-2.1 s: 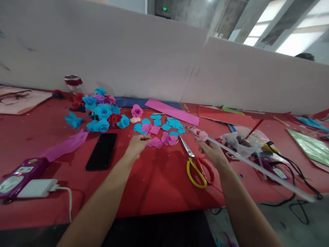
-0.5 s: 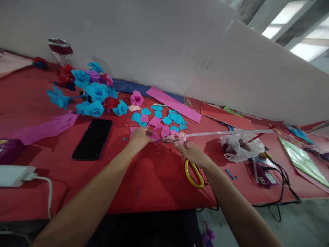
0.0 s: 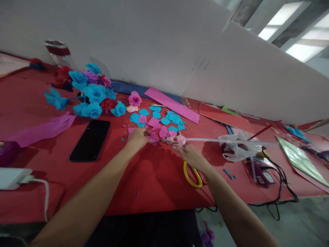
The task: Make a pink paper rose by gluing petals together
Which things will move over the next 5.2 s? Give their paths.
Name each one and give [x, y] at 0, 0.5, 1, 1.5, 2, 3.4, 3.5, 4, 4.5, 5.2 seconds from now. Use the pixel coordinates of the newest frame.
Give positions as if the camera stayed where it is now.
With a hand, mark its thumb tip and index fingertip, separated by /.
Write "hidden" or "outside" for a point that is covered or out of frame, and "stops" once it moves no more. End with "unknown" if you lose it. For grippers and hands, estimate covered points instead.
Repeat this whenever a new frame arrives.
pink hot glue gun: [180, 141] [195, 136] [198, 138] stops
pink paper rose on a stem: hidden [149, 135] [152, 129] [152, 126] [151, 118] [156, 119] [157, 119] [157, 122] stops
pink paper petal: [153, 138] [153, 138] [153, 138] [158, 130] [184, 84] [168, 124] [168, 124] [167, 125] stops
left hand: [152, 141]/[151, 136] [151, 140]/[150, 138] [156, 136]/[152, 127] [156, 137]/[152, 124] [151, 123]/[152, 125] [159, 130]/[155, 128] [159, 130]/[155, 128] [160, 132]/[156, 131] stops
right hand: [173, 146]/[172, 145] [199, 142]/[197, 137] [161, 133]/[160, 132] [157, 134]/[158, 133] [196, 65]/[191, 68] [176, 121]/[173, 119] [176, 121]/[172, 119] [175, 122]/[170, 118] [173, 123]/[169, 120] [171, 125]/[167, 123]

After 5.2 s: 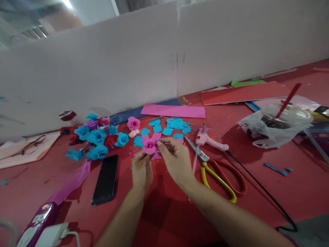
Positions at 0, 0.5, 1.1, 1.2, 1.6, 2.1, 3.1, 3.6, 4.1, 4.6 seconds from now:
right hand: [159, 143]/[156, 141] [160, 143]/[157, 142] [160, 143]/[157, 143] [160, 143]/[157, 143] [162, 144]/[159, 141] [153, 151]/[150, 146] [154, 151]/[152, 145] [152, 153]/[150, 153] [151, 156]/[149, 149] [154, 148]/[152, 146]

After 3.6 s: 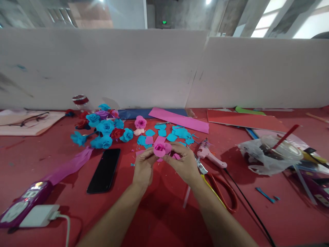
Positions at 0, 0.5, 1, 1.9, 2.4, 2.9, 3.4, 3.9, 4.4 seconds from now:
pink paper rose on a stem: [160, 148] [161, 151] [160, 143] [166, 145] [165, 149] [160, 142] [165, 143] [159, 145] [158, 145]
right hand: [162, 154]/[160, 153] [162, 156]/[160, 150] [164, 150]/[162, 148] [168, 150]/[167, 147] [173, 146]/[173, 140] [163, 153]/[163, 147] [165, 150]/[164, 150] [161, 153]/[159, 153] [160, 153]/[158, 153]

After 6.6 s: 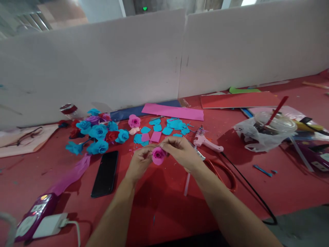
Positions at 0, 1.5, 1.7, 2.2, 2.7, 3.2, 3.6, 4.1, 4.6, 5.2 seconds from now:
pink paper rose on a stem: [158, 156] [153, 149] [154, 150] [153, 151] [151, 148] [150, 152] [150, 155] [153, 157] [147, 146] [149, 146]
left hand: [158, 156]/[160, 151] [153, 153]/[154, 146] [154, 153]/[156, 147] [155, 153]/[155, 147] [154, 151]/[154, 147] [154, 152]/[156, 150] [154, 154]/[155, 150] [155, 153]/[156, 150] [152, 150]/[153, 146] [154, 150]/[154, 145]
right hand: [160, 144]/[162, 152] [162, 139]/[161, 150] [160, 142]/[161, 150] [166, 138]/[165, 144] [157, 151]/[151, 152] [158, 152]/[151, 155] [158, 151]/[150, 155] [159, 152]/[151, 157] [156, 151]/[151, 152] [158, 145]/[158, 150]

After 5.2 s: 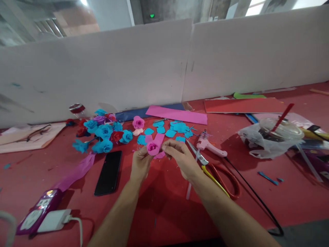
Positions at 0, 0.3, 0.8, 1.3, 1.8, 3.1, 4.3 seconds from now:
pink paper rose on a stem: [153, 148] [156, 150] [157, 150] [161, 155] [160, 152] [161, 151] [153, 140]
left hand: [158, 152]/[158, 147] [159, 153]/[160, 148] [159, 153]/[160, 149] [163, 157]/[166, 155] [163, 157]/[165, 154] [161, 156]/[165, 154] [156, 147]/[157, 146]
right hand: [163, 147]/[162, 151] [163, 150]/[163, 153] [166, 146]/[166, 151] [165, 144]/[168, 152] [166, 143]/[167, 150] [167, 145]/[169, 152] [158, 153]/[152, 152]

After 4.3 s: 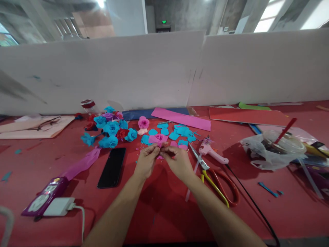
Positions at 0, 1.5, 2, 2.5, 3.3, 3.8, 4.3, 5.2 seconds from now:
pink paper rose on a stem: [159, 140] [142, 137] [147, 142] [146, 144] [144, 148] [138, 140] [140, 138] [140, 143]
left hand: [161, 147]/[162, 146] [144, 141]/[147, 143] [149, 144]/[148, 139] unknown
right hand: [162, 153]/[157, 151] [164, 151]/[160, 152] [170, 164]/[159, 161] [188, 186]/[177, 182] [166, 152]/[165, 152] [168, 154]/[167, 154] [170, 153]/[168, 152] [163, 151]/[162, 145]

